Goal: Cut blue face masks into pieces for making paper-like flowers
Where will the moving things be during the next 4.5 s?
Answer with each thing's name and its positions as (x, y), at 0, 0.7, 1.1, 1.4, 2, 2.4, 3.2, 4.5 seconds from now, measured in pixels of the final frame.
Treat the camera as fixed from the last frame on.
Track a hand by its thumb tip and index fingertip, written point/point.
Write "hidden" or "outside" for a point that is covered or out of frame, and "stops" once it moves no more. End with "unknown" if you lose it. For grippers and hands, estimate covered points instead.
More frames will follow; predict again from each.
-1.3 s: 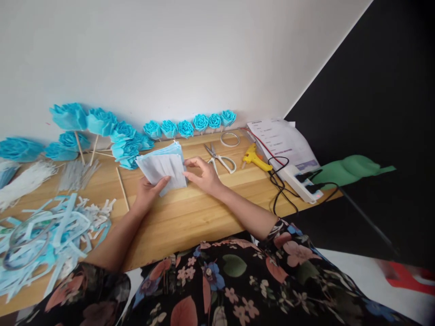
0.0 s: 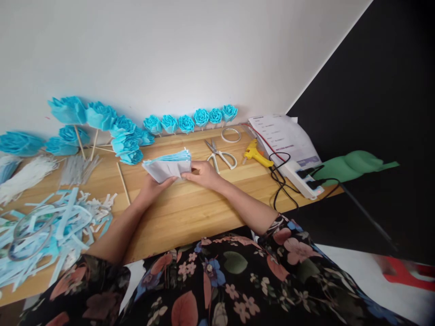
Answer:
stack of blue face masks: (168, 167) (180, 172) (171, 171) (171, 171) (167, 182) (167, 176) (168, 183) (166, 180)
left hand: (178, 177)/(173, 171) (173, 177)/(170, 177) (158, 168)/(155, 157) (160, 170)/(157, 168) (162, 174)/(164, 159) (169, 170)/(170, 157) (172, 172)/(172, 163) (168, 169)/(164, 161)
right hand: (181, 175)/(182, 174) (193, 161)/(188, 152) (192, 163)/(189, 161) (190, 166)/(186, 159) (184, 174)/(181, 168) (180, 169)/(182, 164) (186, 159)/(191, 160) (178, 174)/(186, 173)

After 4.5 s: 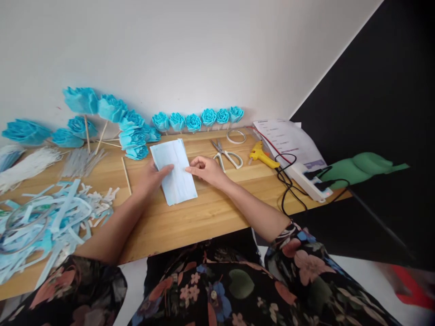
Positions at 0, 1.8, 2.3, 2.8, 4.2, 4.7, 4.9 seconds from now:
stack of blue face masks: (175, 172) (171, 191) stops
light blue face mask: hidden (180, 164) (179, 163) (156, 155) (150, 147) (145, 137) (129, 141)
white-handled scissors: (224, 155) (224, 155) (224, 155) (224, 155) (198, 150) (209, 148) (200, 160)
left hand: (174, 165)/(169, 158) (160, 152)/(174, 157) (190, 177)/(191, 172) (175, 162)/(170, 162) (170, 154)/(168, 160) (177, 141)/(174, 147) (161, 139)/(162, 148)
right hand: (185, 170)/(191, 170) (198, 153)/(199, 152) (198, 150)/(200, 151) (200, 152)/(201, 154) (186, 151)/(185, 147) (204, 140)/(197, 137) (194, 158)/(187, 154)

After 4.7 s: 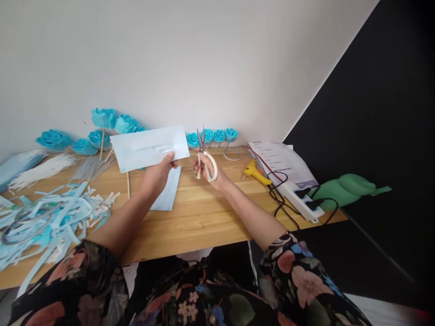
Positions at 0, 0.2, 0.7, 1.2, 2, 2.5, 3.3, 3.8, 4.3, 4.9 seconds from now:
light blue face mask: (150, 148) (136, 150) (146, 155) (147, 157) (146, 157) (146, 158) (150, 160) stops
white-handled scissors: (205, 161) (195, 171) stops
left hand: (175, 153)/(172, 157) (162, 150)/(162, 158) (172, 158)/(172, 169) (175, 160)/(174, 171) (174, 160)/(173, 172) (174, 160)/(173, 172) (178, 162)/(175, 174) stops
right hand: (198, 153)/(195, 150) (189, 168)/(184, 165) (183, 175)/(180, 169) (184, 174)/(180, 169) stops

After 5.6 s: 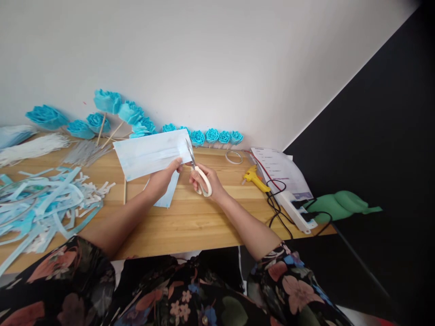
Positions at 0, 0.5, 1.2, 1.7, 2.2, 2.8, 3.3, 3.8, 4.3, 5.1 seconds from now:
light blue face mask: (152, 154) (153, 155) (156, 156) (157, 155) (157, 156) (161, 157) (164, 159) stops
left hand: (181, 158)/(178, 171) (182, 160)/(177, 172) (184, 161)/(179, 173) (186, 161)/(180, 173) (186, 161)/(180, 173) (188, 164)/(182, 174) (190, 166)/(184, 175) (189, 165)/(184, 175) (186, 160)/(184, 175) (189, 164)/(184, 177)
right hand: (189, 171)/(184, 165) (191, 170)/(186, 170) (192, 168)/(191, 173) (192, 168)/(191, 173) (191, 169)/(191, 174) (194, 167)/(191, 170) (196, 166)/(193, 170) (195, 166)/(194, 171) (194, 166)/(192, 171) (197, 165)/(192, 166)

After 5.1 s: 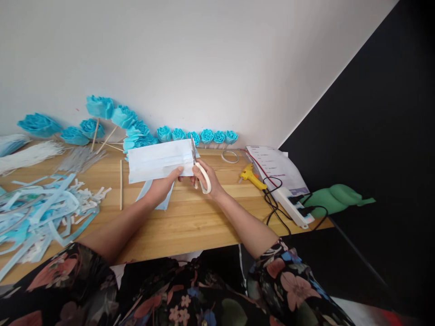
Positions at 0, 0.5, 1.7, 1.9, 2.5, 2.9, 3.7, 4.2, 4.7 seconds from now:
light blue face mask: (161, 160) (161, 161) (159, 155) (158, 154) (161, 157) (164, 159) (163, 159) (153, 151) (142, 142)
white-handled scissors: (199, 171) (200, 171) (196, 172) (198, 171) (200, 171) (201, 170) (199, 169) (193, 173) (191, 176)
right hand: (191, 166)/(188, 167) (191, 167)/(186, 165) (188, 168)/(186, 168) (190, 166)/(187, 166) (193, 164)/(189, 166) (194, 163)/(191, 165) (192, 164)/(191, 169) (184, 171)/(181, 167) (182, 173)/(179, 166)

